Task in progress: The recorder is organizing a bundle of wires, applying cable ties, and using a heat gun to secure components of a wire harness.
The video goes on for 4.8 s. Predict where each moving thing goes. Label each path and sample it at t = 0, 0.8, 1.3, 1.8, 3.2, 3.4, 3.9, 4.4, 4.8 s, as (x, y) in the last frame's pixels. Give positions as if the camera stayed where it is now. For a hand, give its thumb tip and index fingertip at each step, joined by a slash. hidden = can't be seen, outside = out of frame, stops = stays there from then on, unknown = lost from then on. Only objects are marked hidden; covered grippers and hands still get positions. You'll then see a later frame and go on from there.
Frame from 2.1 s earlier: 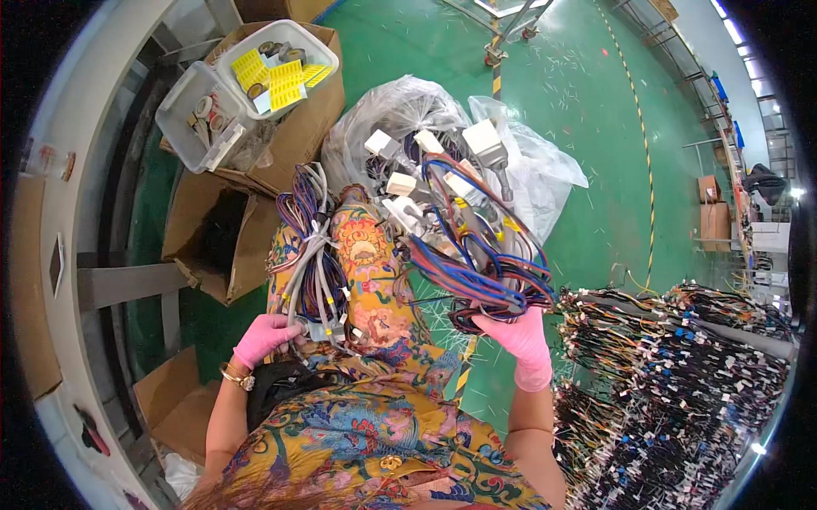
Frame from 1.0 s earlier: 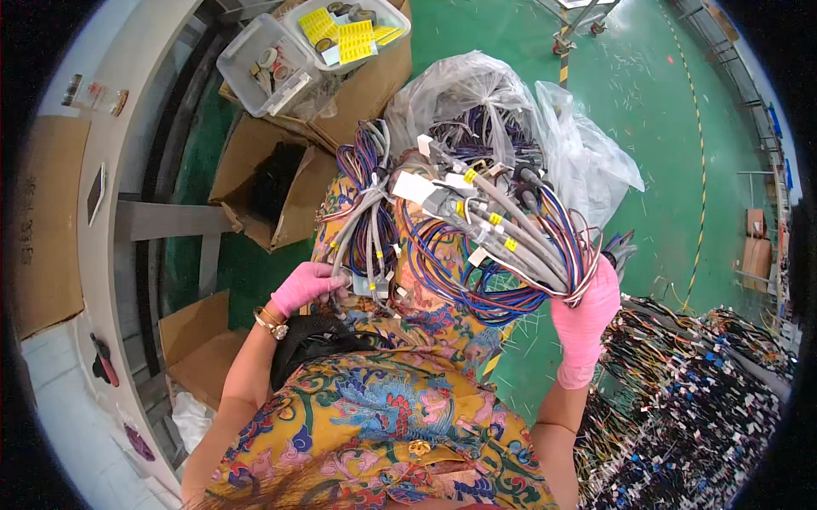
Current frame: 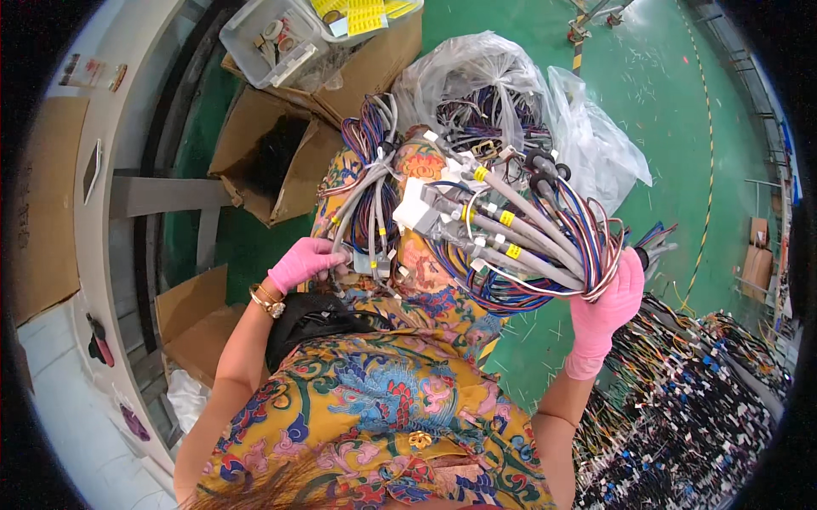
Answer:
large bundle of multicolored wire harnesses: (521, 232) (526, 234) (518, 208) (486, 112) (476, 104) stops
white cable tie: hidden hidden hidden hidden hidden hidden hidden (271, 18) (301, 116)
left hand: (344, 257)/(343, 263) (345, 257)/(345, 264) (343, 258)/(344, 265) (322, 241)/(346, 270) (261, 248)/(267, 243) (270, 168)/(275, 164) (310, 36)/(305, 38) (250, 24)/(260, 20) (278, 112)/(312, 105)
right hand: (586, 266)/(607, 249) (585, 255)/(610, 233) (577, 227)/(596, 205) (529, 113)/(537, 99) (366, 253)/(350, 239) (375, 258)/(361, 242) (423, 220)/(413, 206) (427, 185)/(423, 175) (350, 110)/(347, 92)

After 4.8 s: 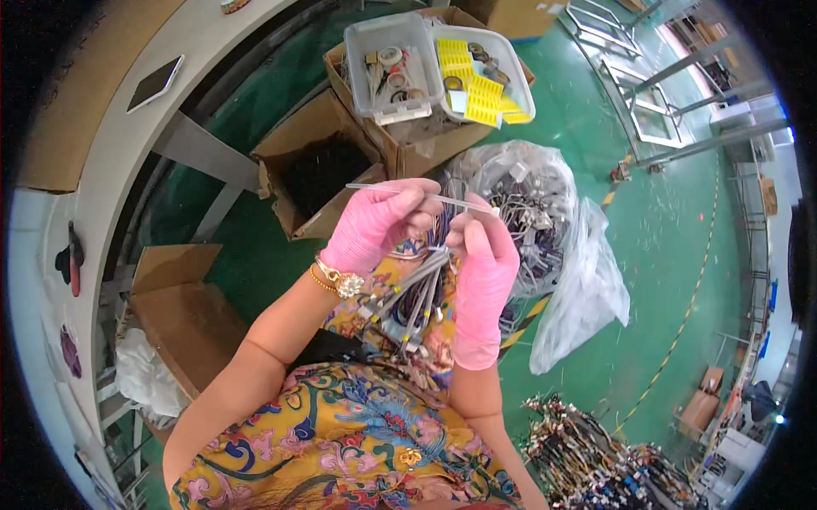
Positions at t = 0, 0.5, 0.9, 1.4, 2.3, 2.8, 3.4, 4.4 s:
white cable tie: (424, 198) (424, 293) (465, 364) (403, 343) (392, 299) (348, 278) (349, 267) (407, 298)
left hand: (414, 187)/(433, 189) (384, 308)/(389, 287) (398, 393)/(409, 369) (433, 330)/(443, 312) (364, 280)/(385, 273) (303, 242)/(323, 233) (319, 228)/(330, 230) (387, 273)/(393, 283)
right hand: (472, 224)/(470, 199) (490, 293)/(474, 282) (494, 319)/(489, 346) (451, 329)/(422, 318) (426, 337)/(421, 347) (416, 304)/(418, 289) (413, 314)/(412, 301) (428, 311)/(431, 307)

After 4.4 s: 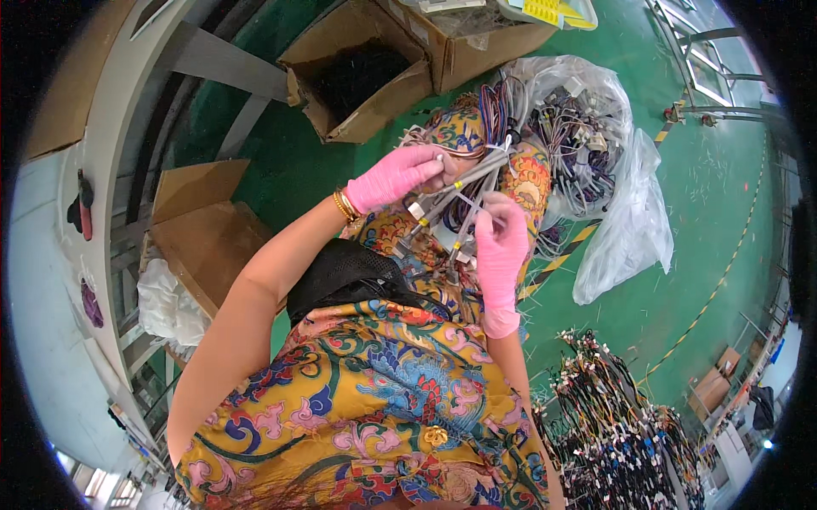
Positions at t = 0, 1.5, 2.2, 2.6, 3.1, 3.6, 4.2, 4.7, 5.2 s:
white cable tie: (462, 195) (452, 182) (444, 176) (432, 166) stops
left hand: (441, 165)/(445, 178) (444, 176)/(446, 175) (435, 161)/(428, 164) (411, 142)/(408, 149) (442, 213)/(443, 195) (446, 185)/(448, 188) (449, 187)/(439, 183) (447, 183)/(439, 180) (448, 174)/(445, 185)
right hand: (485, 212)/(488, 208) (449, 190)/(456, 184) (450, 193)/(456, 190) (449, 199)/(454, 195) (453, 198)/(458, 186) (462, 204)/(463, 194) (453, 194)/(445, 195) stops

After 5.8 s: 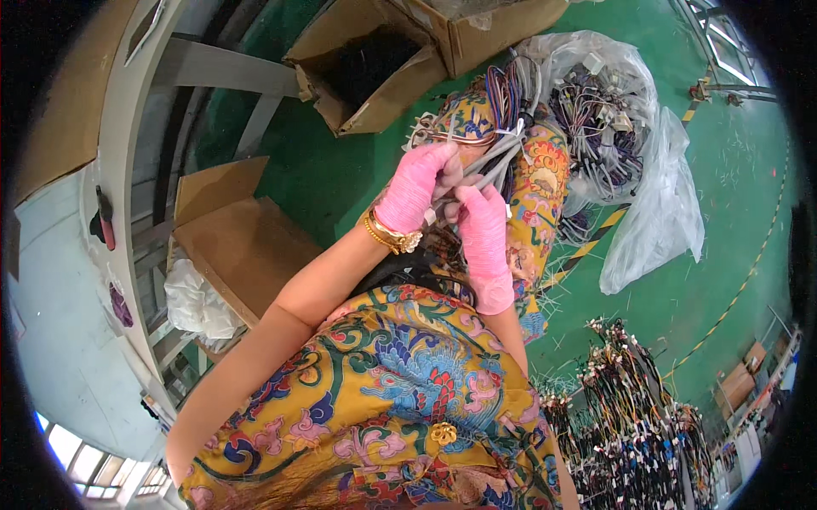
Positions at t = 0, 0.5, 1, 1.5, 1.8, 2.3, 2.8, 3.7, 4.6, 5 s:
single wire harness with gray sleeves: (500, 144) (504, 142) (502, 143) (501, 142) (502, 140) (499, 153) (496, 172) stops
white cable tie: (451, 143) (454, 145) (445, 172) (429, 146) (429, 149) (405, 134) (430, 162) stops
white cable tie: hidden hidden hidden hidden hidden hidden hidden hidden (544, 113) (526, 107)
left hand: (450, 142)/(443, 174) (455, 143)/(449, 176) (448, 142)/(436, 172) (437, 131)/(443, 157) (439, 133)/(449, 158) (422, 128)/(433, 151) outside outside (508, 162)/(511, 159) (541, 169)/(540, 155)
right hand: (463, 187)/(458, 187) (462, 188)/(455, 184) (464, 189)/(462, 189) (476, 175)/(455, 178) (473, 181)/(458, 180) (473, 194)/(460, 195) (526, 194)/(511, 194) (532, 191)/(511, 192) (548, 151)/(534, 152) (540, 176)/(550, 168)

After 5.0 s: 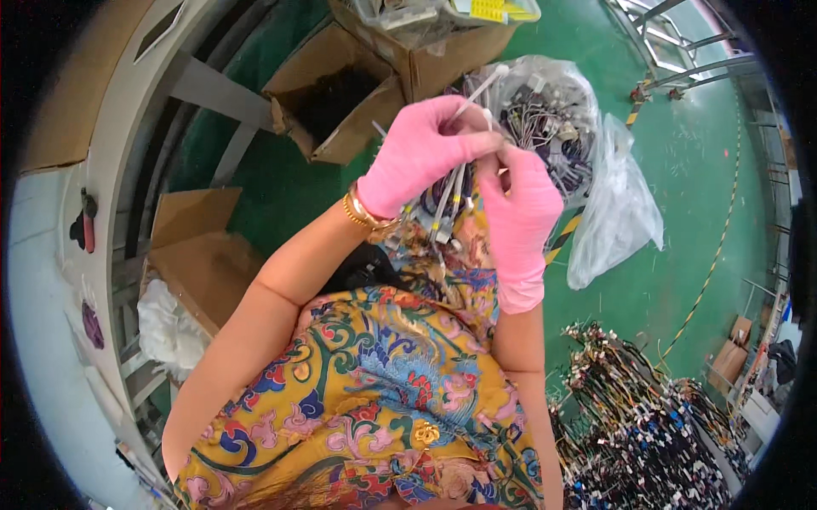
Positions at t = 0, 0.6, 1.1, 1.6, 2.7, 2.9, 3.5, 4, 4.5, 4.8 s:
single wire harness with gray sleeves: (449, 191) (456, 161) (461, 160) (455, 158) (459, 162) stops
white cable tie: (486, 125) (408, 160) (417, 189) (428, 218) (433, 202) (441, 197) (442, 205) (436, 203) (424, 213) (406, 210)
white cable tie: (475, 96) (341, 103) (377, 145) hidden hidden hidden (454, 234) (408, 152) (381, 147) (370, 159)
left hand: (493, 141)/(490, 135) (377, 125)/(378, 135) (388, 167)/(384, 175) (433, 203)/(433, 219) (432, 199)/(435, 204) (435, 206)/(438, 206) (435, 218)/(430, 209) (430, 193)/(423, 203) (428, 207)/(413, 208) (387, 186)/(374, 197)
right hand: (494, 155)/(500, 145) (433, 253)/(447, 249) (503, 226)/(484, 226) (425, 234)/(411, 238) (463, 209)/(456, 228) (463, 205)/(459, 226) (459, 206)/(449, 213) (440, 211)/(443, 210) (427, 221)/(434, 217) (432, 231)/(439, 228)

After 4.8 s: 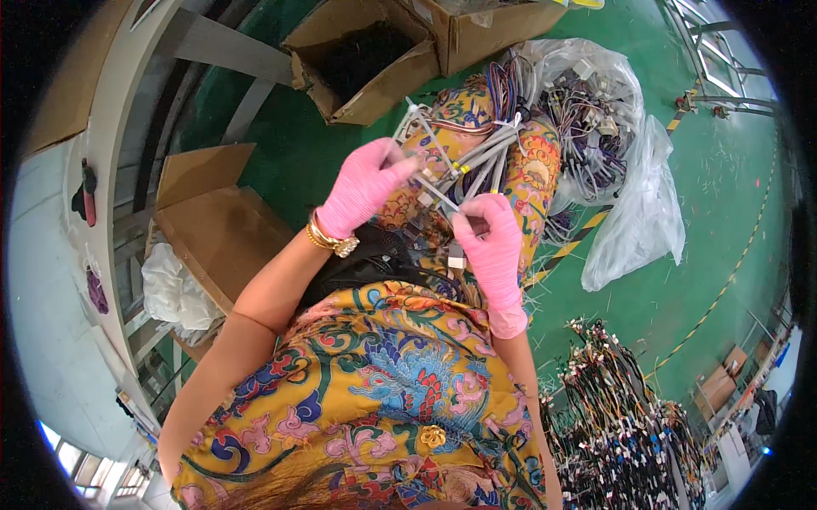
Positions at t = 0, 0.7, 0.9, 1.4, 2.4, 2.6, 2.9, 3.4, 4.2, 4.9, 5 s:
white cable tie: (433, 191) (426, 175) (423, 176) (423, 177) (426, 178) (424, 179) (418, 178) (410, 175) (418, 180) (427, 177) (420, 179)
left hand: (415, 164)/(399, 173) (455, 196)/(438, 208) (449, 195)/(435, 209) (450, 197)/(439, 206) (458, 200)/(445, 210) (457, 204)/(442, 213) (452, 197)/(439, 210) (451, 202)/(434, 214) (443, 180)/(433, 197) (449, 192)/(445, 193) (449, 196)/(443, 199)
right hand: (457, 217)/(466, 215) (463, 222)/(465, 213) (469, 221)/(464, 215) (473, 213)/(460, 207) (471, 207)/(450, 214) (468, 211)/(447, 216) (468, 210)/(445, 217) (451, 208)/(436, 217) (456, 210)/(439, 212) stops

